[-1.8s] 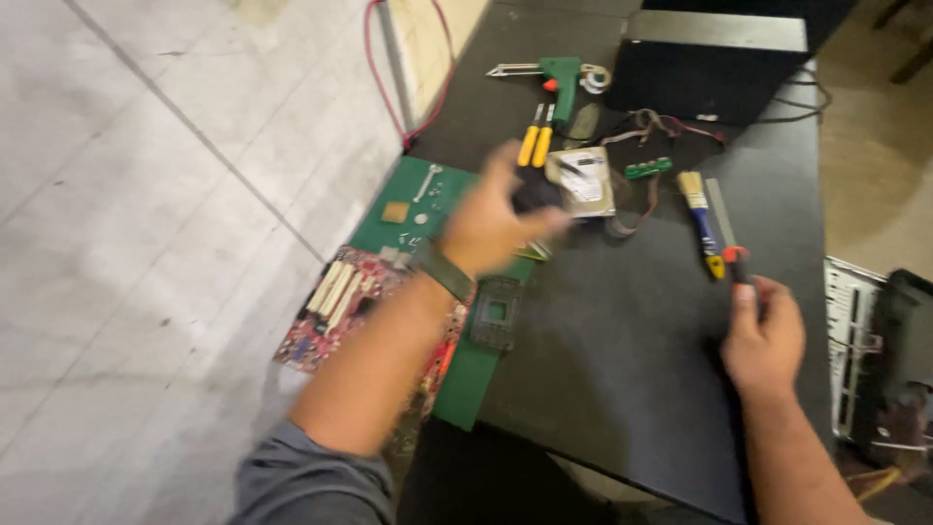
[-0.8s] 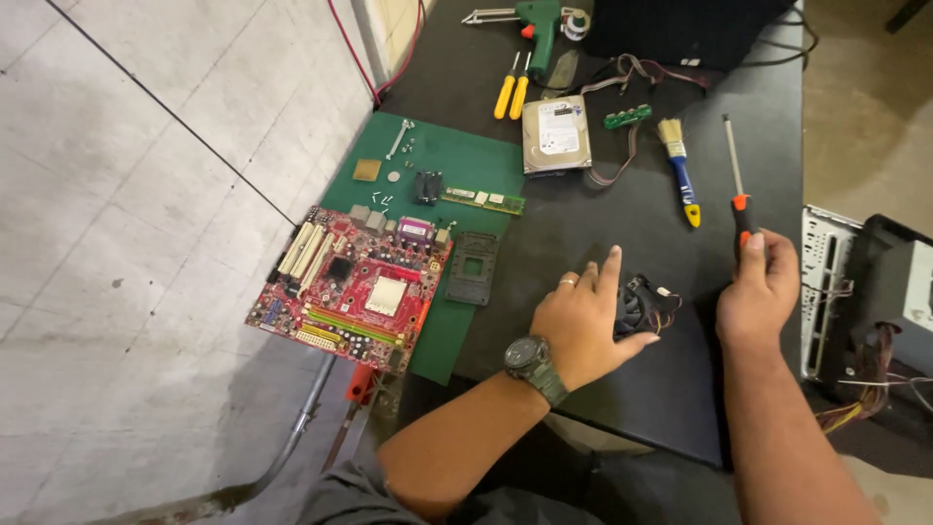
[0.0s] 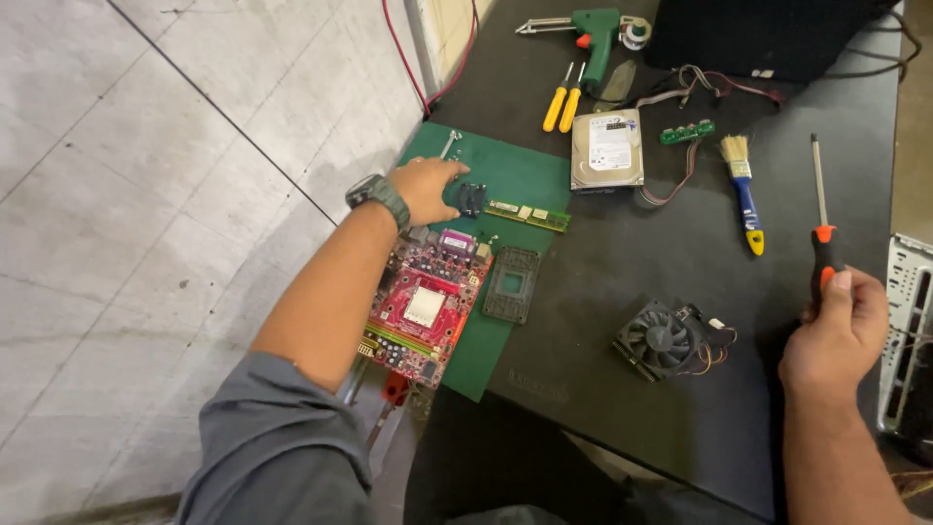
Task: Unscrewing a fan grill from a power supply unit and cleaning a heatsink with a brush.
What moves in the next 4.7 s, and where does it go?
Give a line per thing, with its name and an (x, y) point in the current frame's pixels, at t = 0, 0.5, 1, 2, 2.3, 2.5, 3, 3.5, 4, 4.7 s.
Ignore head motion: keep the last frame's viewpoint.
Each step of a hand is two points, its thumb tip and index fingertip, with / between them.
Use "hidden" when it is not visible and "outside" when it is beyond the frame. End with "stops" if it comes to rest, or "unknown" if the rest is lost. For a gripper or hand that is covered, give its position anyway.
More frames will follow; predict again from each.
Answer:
black and orange screwdriver: (824, 235) (823, 235) (817, 236) (816, 233) (819, 233) (821, 236) (827, 237) (863, 262) (818, 230) (785, 252)
small black plastic bracket: (464, 198) (460, 194) (449, 177) (457, 187) stops
left hand: (459, 214)/(467, 170) (465, 218)/(466, 179) (449, 203)/(453, 161) (462, 206)/(470, 160) (561, 243)/(566, 222) (670, 397)/(651, 287) (665, 357)/(674, 276) (681, 371)/(670, 271) (685, 367)/(685, 299) (688, 367)/(696, 294)
right hand: (845, 277)/(831, 283) (843, 278)/(830, 279) (841, 278)/(826, 280) (836, 273)/(823, 276) (840, 274)/(822, 277) (841, 276)/(824, 278) (849, 274)/(831, 270) outside/(925, 248) (822, 191)/(860, 163) (780, 227)/(814, 207)

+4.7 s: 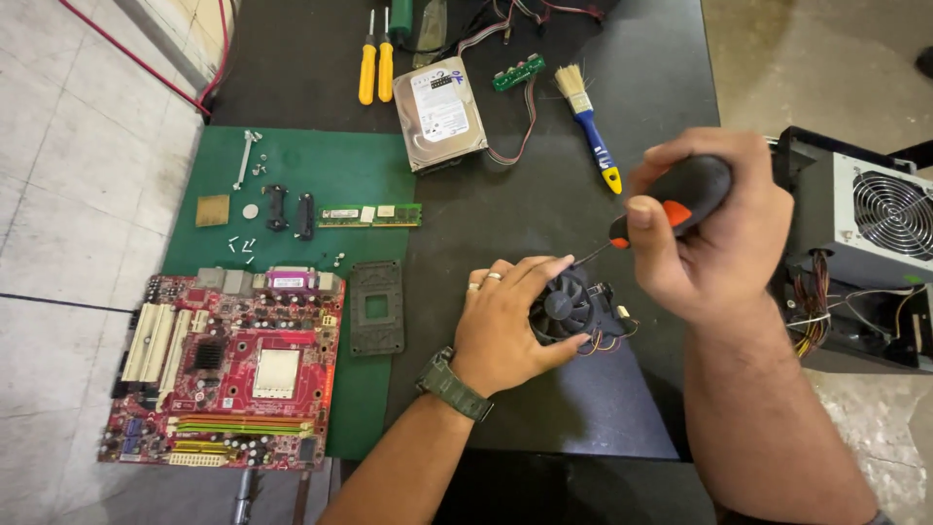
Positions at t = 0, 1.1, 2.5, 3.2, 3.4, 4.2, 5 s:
black and orange screwdriver: (649, 220) (615, 231) (631, 214) (631, 215) (632, 218) (646, 196) (694, 297)
right hand: (636, 193)/(666, 156) (606, 186)/(699, 212) (620, 207)/(642, 108) (668, 207)/(633, 131) (635, 200)/(647, 130) (674, 221)/(656, 161) (723, 307)/(698, 270)

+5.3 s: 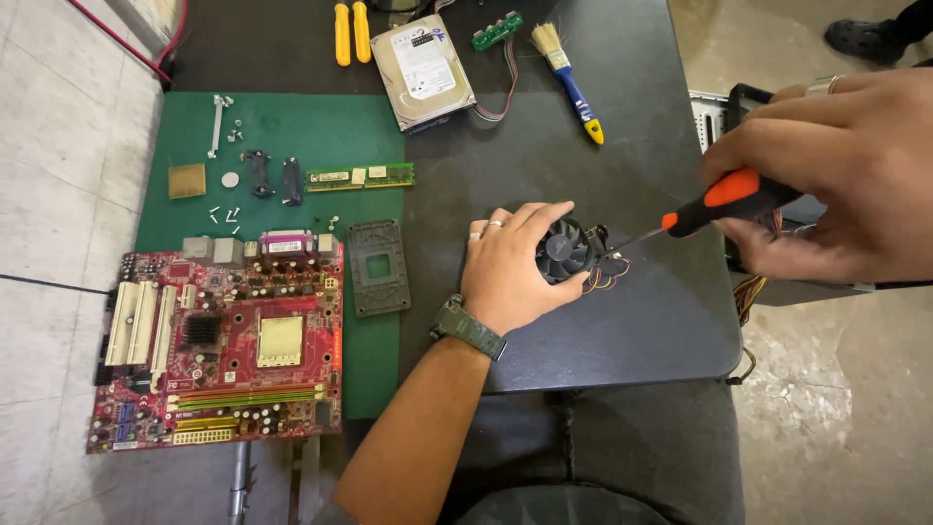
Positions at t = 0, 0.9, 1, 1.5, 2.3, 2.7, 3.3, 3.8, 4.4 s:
black and orange screwdriver: (697, 213) (673, 225) (671, 221) (683, 219) (681, 213) (686, 222) (691, 211) (691, 218) (720, 185)
right hand: (729, 208)/(710, 184) (697, 229)/(683, 194) (701, 229)/(675, 188) (719, 236)/(672, 164) (704, 191)/(697, 146) (729, 239)/(657, 185) (742, 219)/(676, 154) (690, 195)/(692, 111) (750, 191)/(740, 162)

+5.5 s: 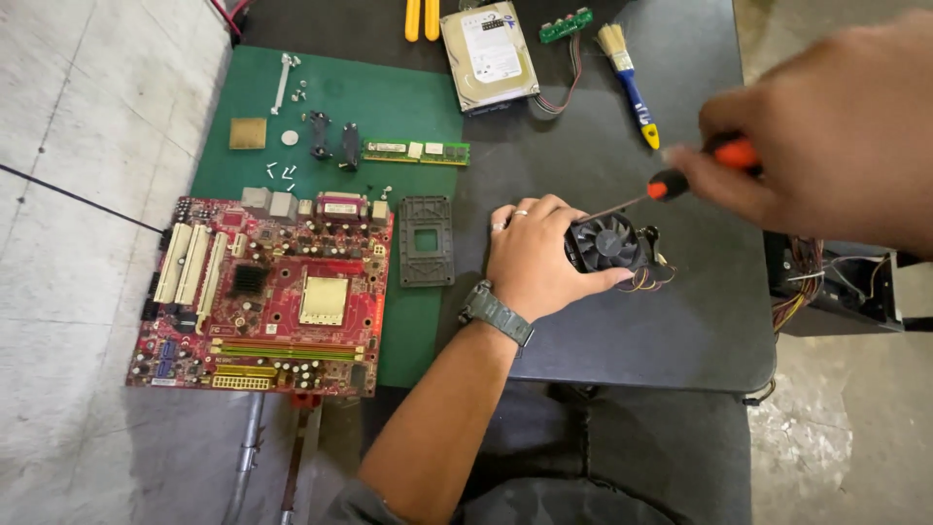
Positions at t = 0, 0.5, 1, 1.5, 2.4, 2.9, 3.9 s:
black and orange screwdriver: (671, 184) (637, 182) (634, 169) (647, 162) (655, 175) (650, 157) (650, 170)
right hand: (678, 148)/(747, 163) (631, 126)/(736, 146) (614, 129)/(694, 123) (690, 157)/(641, 120) (677, 148)/(680, 113) (703, 173)/(667, 103) (700, 158)/(657, 100)

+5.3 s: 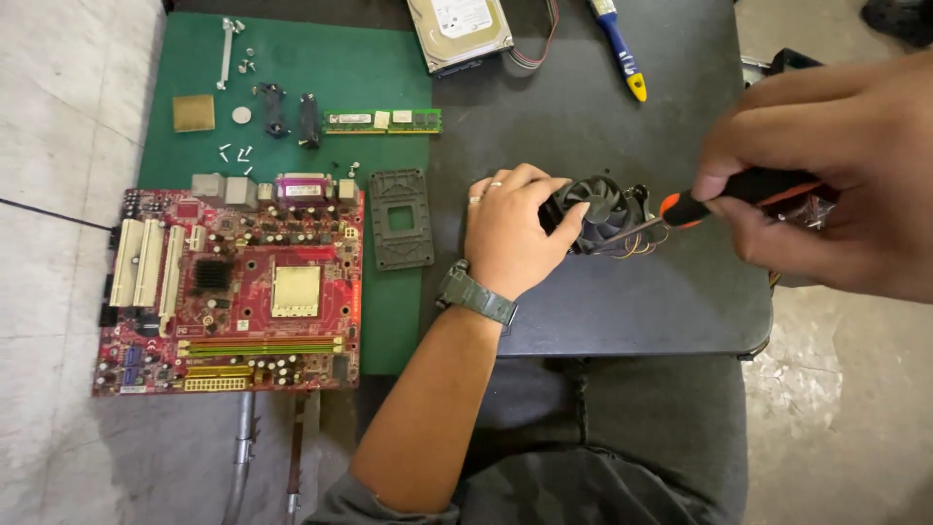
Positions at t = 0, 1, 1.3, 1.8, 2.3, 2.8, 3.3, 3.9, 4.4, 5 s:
black and orange screwdriver: (697, 203) (643, 248) (653, 237) (675, 215) (690, 201) (673, 225) (681, 215) (666, 225) (683, 228) (684, 217)
right hand: (716, 195)/(709, 196) (655, 239)/(736, 223) (746, 212)/(640, 234) (711, 213)/(601, 162) (731, 234)/(686, 116) (724, 208)/(641, 153) (707, 265)/(649, 147) (694, 215)/(655, 175) (711, 227)/(658, 168) (722, 270)/(699, 196)

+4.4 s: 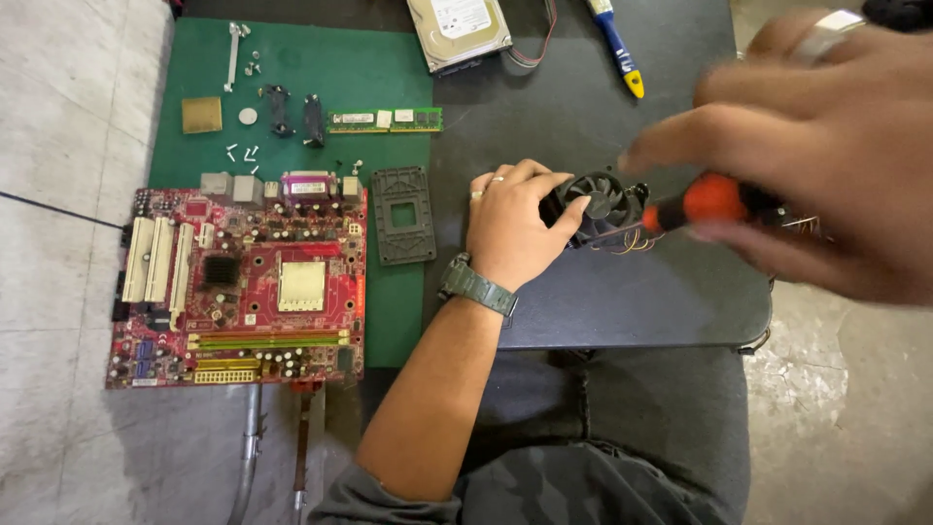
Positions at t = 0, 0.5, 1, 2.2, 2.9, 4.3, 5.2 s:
black and orange screwdriver: (675, 213) (677, 202) (824, 215) (766, 239) (753, 243) stops
black CPU cooling fan: (596, 206) (592, 202) (596, 200) (569, 125) (533, 146) (534, 84) (547, 53)
left hand: (584, 200)/(575, 185) (584, 197)/(573, 184) (618, 221)/(582, 159) (594, 142)/(578, 93) (567, 143)/(528, 115) (577, 124)/(550, 47) (580, 90)/(560, 22)
right hand: (701, 211)/(649, 155) (714, 254)/(691, 182) (907, 226)/(889, 212) (848, 257)/(837, 262) (836, 261)/(829, 262) stops

